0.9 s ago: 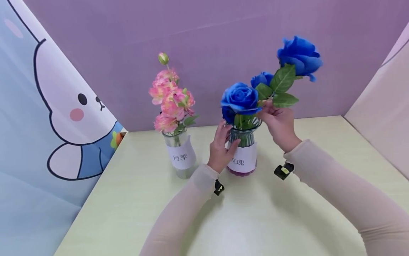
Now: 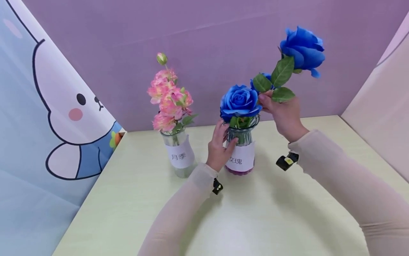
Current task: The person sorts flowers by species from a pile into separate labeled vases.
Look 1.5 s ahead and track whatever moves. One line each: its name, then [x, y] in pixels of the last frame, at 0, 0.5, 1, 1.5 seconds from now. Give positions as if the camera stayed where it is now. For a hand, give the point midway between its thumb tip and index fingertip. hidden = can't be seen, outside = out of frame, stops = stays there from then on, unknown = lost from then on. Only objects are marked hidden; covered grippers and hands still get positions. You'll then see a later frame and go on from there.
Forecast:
blue rose with leafy stem: [301, 52] [320, 24] [271, 75] hidden
right hand: [258, 95] [266, 78] [254, 112] unknown

